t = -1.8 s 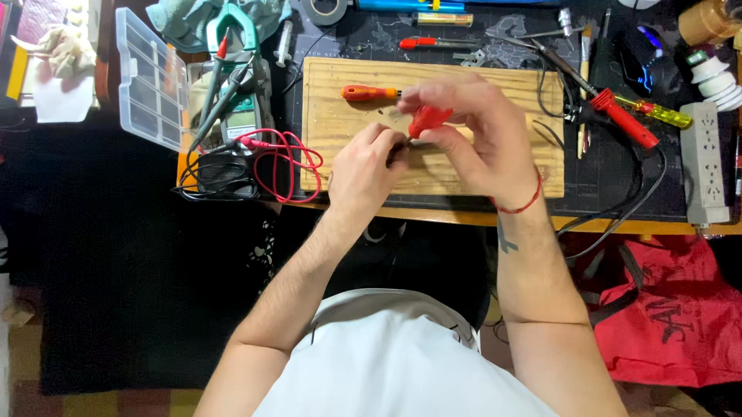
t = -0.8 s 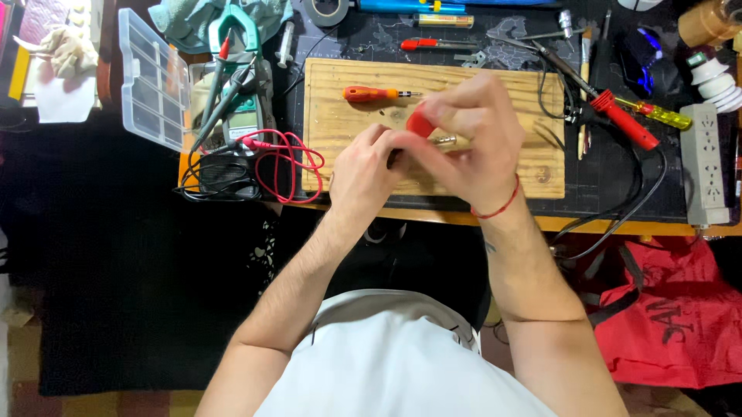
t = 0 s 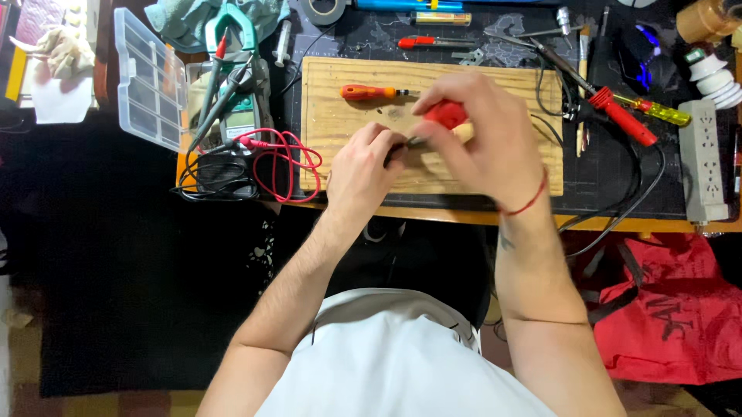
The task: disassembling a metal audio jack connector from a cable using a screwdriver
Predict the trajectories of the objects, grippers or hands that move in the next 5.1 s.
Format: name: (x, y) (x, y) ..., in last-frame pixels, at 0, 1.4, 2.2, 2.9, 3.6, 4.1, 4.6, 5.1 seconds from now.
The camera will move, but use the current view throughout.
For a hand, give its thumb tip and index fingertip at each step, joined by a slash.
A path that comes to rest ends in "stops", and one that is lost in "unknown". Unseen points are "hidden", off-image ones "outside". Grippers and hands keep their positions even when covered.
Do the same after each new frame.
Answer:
large red-handled screwdriver: (438, 118) (452, 99) stops
wooden-handled soldering iron: (459, 133) (459, 137) (458, 140) (454, 143) (444, 146) (403, 152) (406, 150) (504, 144)
tiny dark screw: (379, 111) (379, 111) (379, 111) (379, 111) (379, 111) (386, 123) (392, 135) (399, 146)
right hand: (414, 121)/(424, 106) (461, 143)/(461, 123) (459, 144)/(460, 128) (455, 147)/(456, 134) (442, 140)/(445, 131) (382, 112)/(386, 109) (390, 114)/(396, 115) (406, 150)/(405, 147)

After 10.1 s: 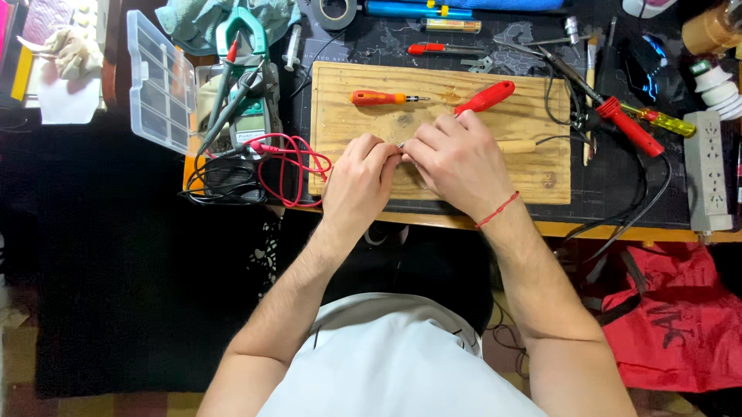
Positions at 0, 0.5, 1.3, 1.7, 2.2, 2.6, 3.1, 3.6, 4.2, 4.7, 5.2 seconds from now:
wooden-handled soldering iron: (512, 146) (517, 149) (516, 147) (515, 147) (514, 148) (512, 148) (441, 153) (512, 148) stops

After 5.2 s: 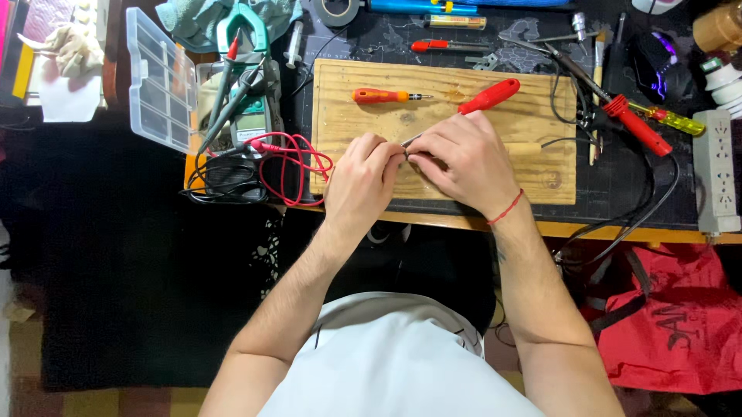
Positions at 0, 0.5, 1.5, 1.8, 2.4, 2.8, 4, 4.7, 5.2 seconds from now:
large red-handled screwdriver: (466, 108) (466, 108) (466, 108) (466, 108) (466, 108) (466, 108) (466, 108) (465, 111) (483, 100)
wooden-handled soldering iron: (518, 148) (517, 148) (517, 149) (521, 148) (519, 149) (516, 148) (520, 149) (461, 153) (465, 152)
right hand: (413, 152)/(414, 149) (411, 151)/(415, 153) (409, 149)/(421, 153) (411, 154)/(420, 150) (411, 153)/(414, 152) (412, 150)/(423, 154) (407, 153)/(422, 153) (487, 115)/(468, 92) (518, 113)/(495, 84)

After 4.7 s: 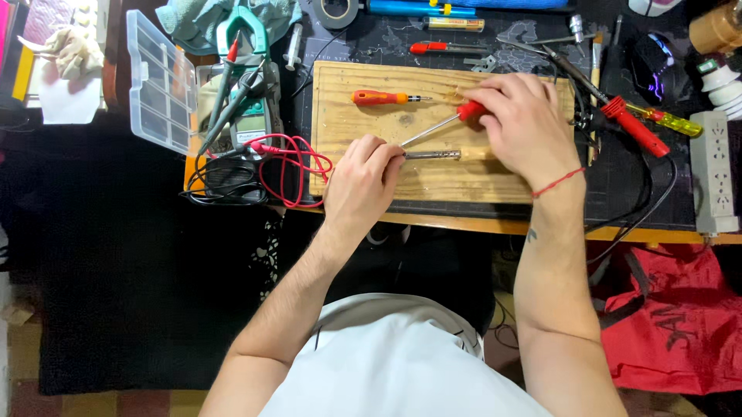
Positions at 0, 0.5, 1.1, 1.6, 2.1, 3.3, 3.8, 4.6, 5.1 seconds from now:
large red-handled screwdriver: (464, 112) (481, 102) (488, 123) (476, 141) (468, 142) (473, 137) (483, 107) (479, 112) (480, 112)
right hand: (486, 117)/(467, 94) (517, 115)/(494, 86) (492, 130)/(540, 107) (483, 144)/(558, 93) (475, 145)/(537, 91) (483, 138)/(547, 85) (505, 96)/(555, 49) (500, 104)/(548, 56) (503, 105)/(550, 54)

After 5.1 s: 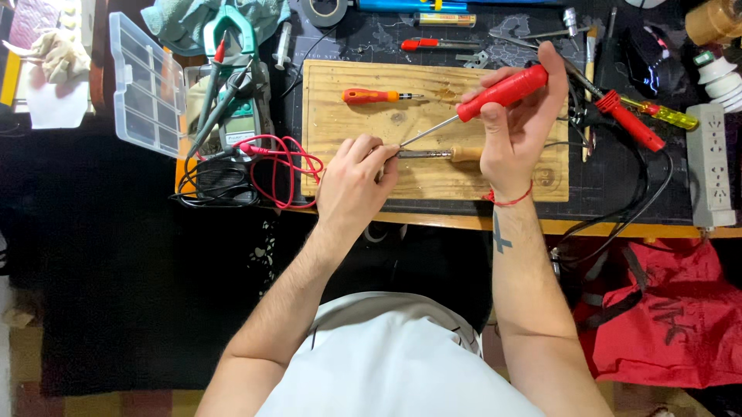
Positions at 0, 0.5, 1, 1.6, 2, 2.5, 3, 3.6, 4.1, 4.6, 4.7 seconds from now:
right hand: (493, 101)/(539, 49) (486, 106)/(538, 58) (495, 91)/(548, 43) (500, 92)/(546, 43) (497, 94)/(541, 43) (495, 94)/(541, 45) (510, 97)/(559, 41) (502, 102)/(550, 48) (509, 110)/(561, 58) (515, 100)/(562, 58) (515, 100)/(561, 56)

